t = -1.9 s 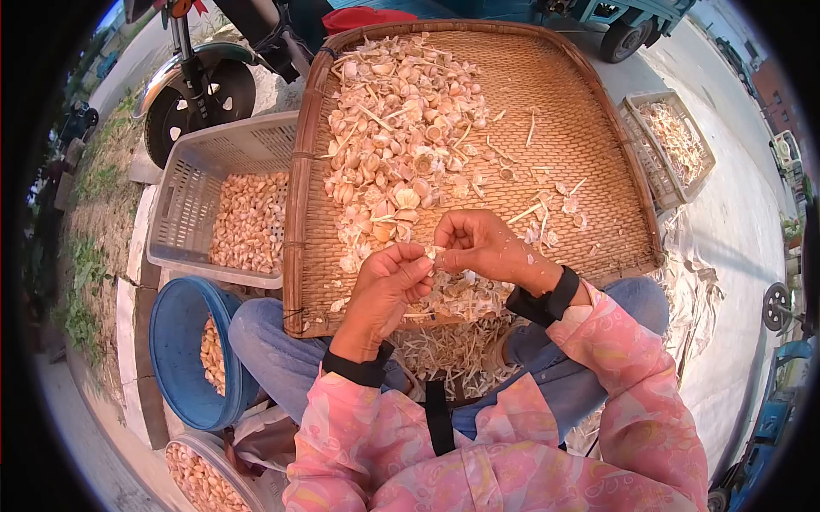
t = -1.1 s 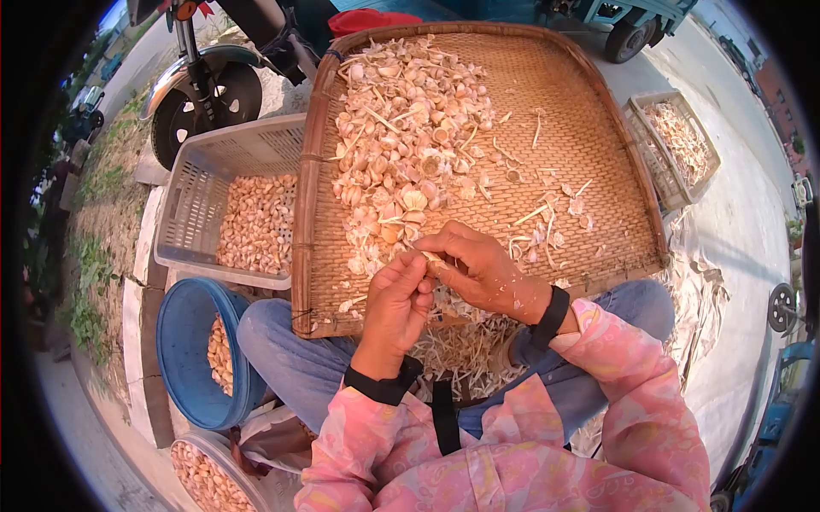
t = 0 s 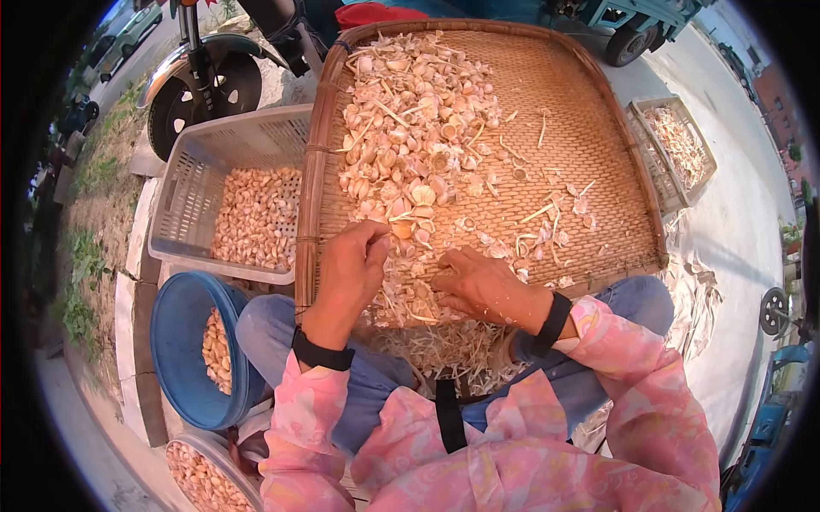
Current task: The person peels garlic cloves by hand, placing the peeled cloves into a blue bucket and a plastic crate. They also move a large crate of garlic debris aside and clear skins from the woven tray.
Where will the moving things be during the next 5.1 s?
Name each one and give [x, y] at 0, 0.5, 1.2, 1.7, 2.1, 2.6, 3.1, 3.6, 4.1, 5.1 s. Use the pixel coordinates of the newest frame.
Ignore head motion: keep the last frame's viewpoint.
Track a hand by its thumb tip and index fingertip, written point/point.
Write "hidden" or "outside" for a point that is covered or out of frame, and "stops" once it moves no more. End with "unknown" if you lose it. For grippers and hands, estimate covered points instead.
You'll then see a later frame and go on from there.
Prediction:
garlic clove: hidden hidden hidden hidden [423, 244] [440, 257] hidden hidden hidden hidden
left hand: [384, 244]/[384, 228] [440, 237]/[435, 225] [445, 240]/[459, 241] [196, 322]/[187, 310] [425, 249]/[421, 244] [444, 261]/[439, 249] outside outside outside [456, 264]/[436, 269]
right hand: [450, 302]/[441, 286] [459, 234]/[460, 232] [473, 231]/[471, 234] [445, 244]/[438, 233] [439, 261]/[432, 248] [443, 235]/[447, 231] [447, 222]/[440, 210] [459, 239]/[456, 228] [474, 204]/[468, 199] [475, 217]/[470, 213]

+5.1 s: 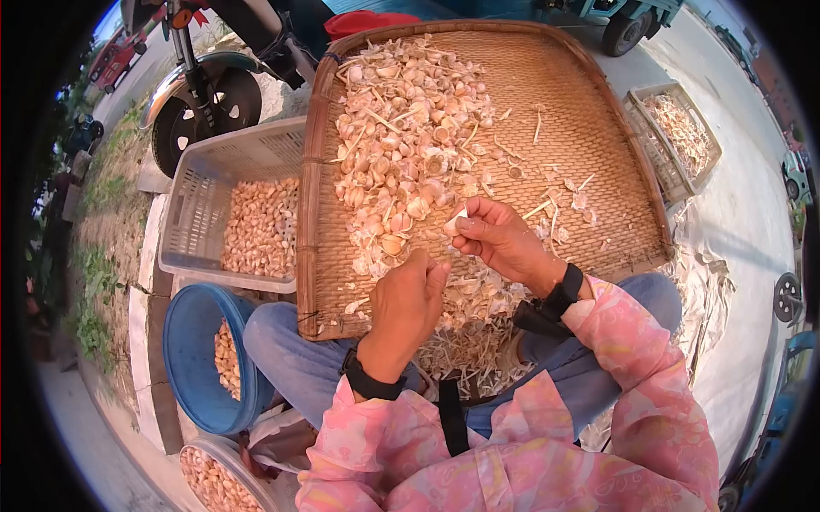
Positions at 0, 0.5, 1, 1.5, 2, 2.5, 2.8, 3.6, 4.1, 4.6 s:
garlic clove: hidden hidden hidden hidden [445, 216] [426, 230] [415, 239] hidden hidden hidden
garlic clove: hidden hidden hidden hidden hidden hidden hidden [442, 230] [451, 213] [387, 240]
left hand: [447, 267]/[428, 272] [304, 222]/[302, 213] [432, 212]/[446, 223] [305, 205]/[307, 194] [452, 220]/[442, 210] [434, 234]/[430, 221] [417, 246]/[411, 229] outside outside [331, 248]/[364, 246]
right hand: [463, 219]/[458, 215] [437, 241]/[432, 232] [445, 235]/[437, 225] [446, 208]/[434, 191] [458, 216]/[452, 209] [448, 201]/[437, 195] [435, 203]/[427, 194] [442, 233]/[441, 223] [453, 215]/[444, 211] [400, 234]/[393, 229]

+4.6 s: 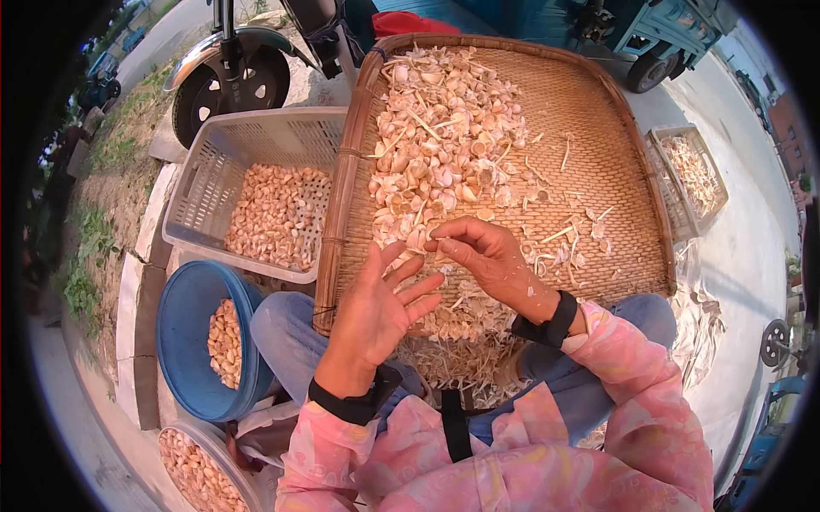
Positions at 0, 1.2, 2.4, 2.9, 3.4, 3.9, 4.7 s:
garlic clove: hidden [457, 253] [422, 428] hidden hidden hidden hidden
left hand: [378, 244]/[404, 247] [196, 350]/[193, 334] [407, 406]/[445, 419] outside outside [416, 256]/[420, 245] [298, 445]/[301, 435]
right hand: [446, 240]/[438, 234] [467, 251]/[460, 245] [465, 245]/[460, 240] [442, 229]/[431, 212] [429, 226]/[422, 218] [444, 227]/[440, 226] [456, 216]/[441, 206]

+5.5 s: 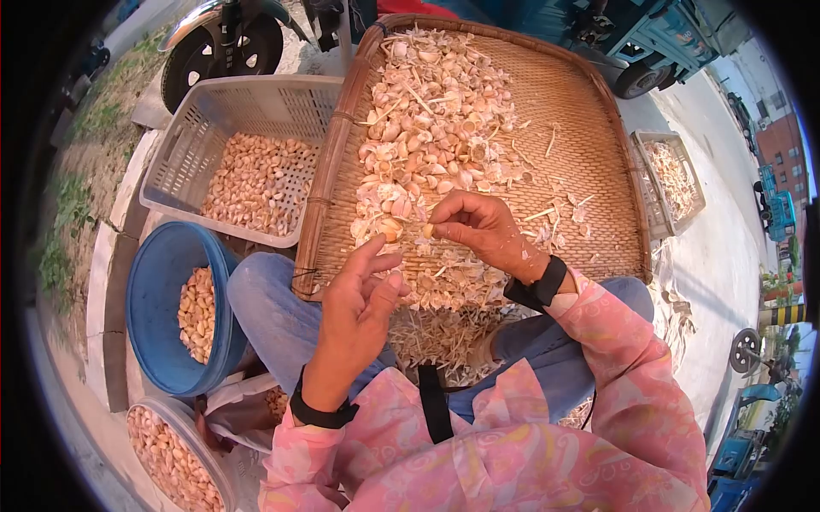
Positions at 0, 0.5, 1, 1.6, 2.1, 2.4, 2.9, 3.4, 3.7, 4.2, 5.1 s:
large pale garlic clove: hidden [463, 216] [454, 221] [468, 226] [476, 239] [465, 241] [464, 246] [459, 247] [481, 259] [509, 224] hidden
left hand: [398, 273]/[390, 244] [424, 306]/[424, 295] [332, 271]/[324, 251] [459, 223]/[451, 223] [452, 230]/[451, 240] [460, 236]/[457, 242] [459, 241]/[453, 250] [445, 229]/[450, 241] [470, 227]/[481, 231] [501, 226]/[502, 225] [564, 218]/[553, 220]
right hand: [438, 230]/[433, 222] [460, 260]/[462, 252] [458, 234]/[453, 216] [462, 246]/[457, 212] [469, 257]/[457, 227] [457, 254]/[452, 223] [458, 259]/[453, 236] [469, 254]/[465, 237] [487, 232]/[487, 224] [510, 195]/[495, 189] [591, 238]/[601, 233]

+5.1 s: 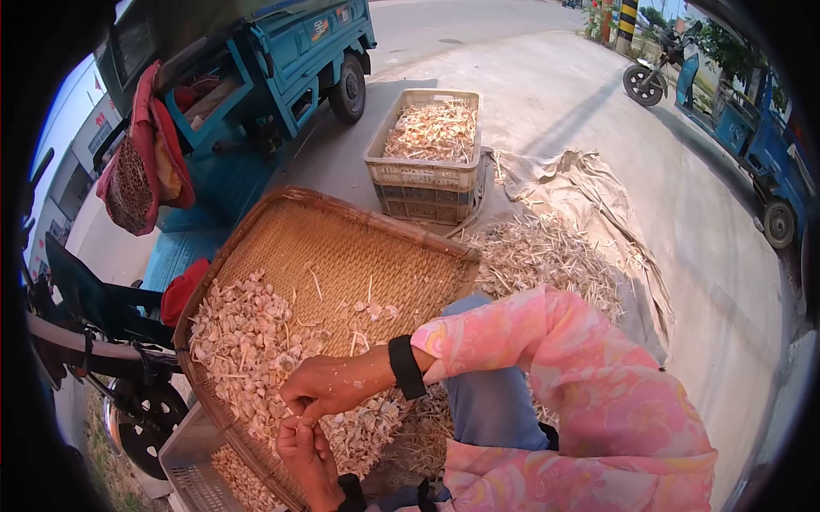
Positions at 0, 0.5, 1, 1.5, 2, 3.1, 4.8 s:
beige plastic crate of garlic debris: [428, 138] [428, 138] [428, 138] [420, 148] [410, 159] [411, 179] [411, 179]
large woven tray: [314, 326] [314, 326] [330, 328] [331, 325] [331, 321] [324, 339] [324, 339]
left hand: [299, 420]/[303, 420] [265, 431]/[277, 435] [299, 415]/[313, 417] unknown
right hand: [311, 422]/[316, 407] [356, 273]/[357, 273] [464, 186]/[460, 168] unknown

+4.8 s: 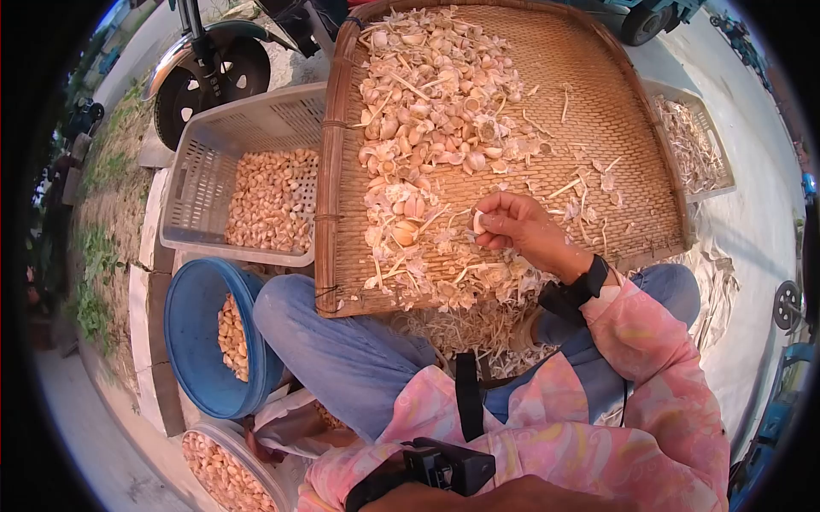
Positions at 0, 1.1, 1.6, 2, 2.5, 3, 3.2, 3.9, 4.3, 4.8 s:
garlic clove: hidden hidden [458, 212] [426, 318] [366, 321] hidden hidden hidden hidden hidden
garlic clove: hidden hidden hidden hidden hidden hidden hidden [460, 178] [379, 197] hidden
left hand: outside [464, 171]/[460, 164] [447, 214]/[455, 202] [409, 313]/[434, 302] [351, 292]/[378, 285] [302, 195]/[293, 175] [410, 238]/[402, 204] [462, 184]/[464, 176] [366, 196]/[375, 181] [420, 216]/[424, 205]
right hand: [483, 217]/[478, 214] [731, 471]/[732, 489] unknown

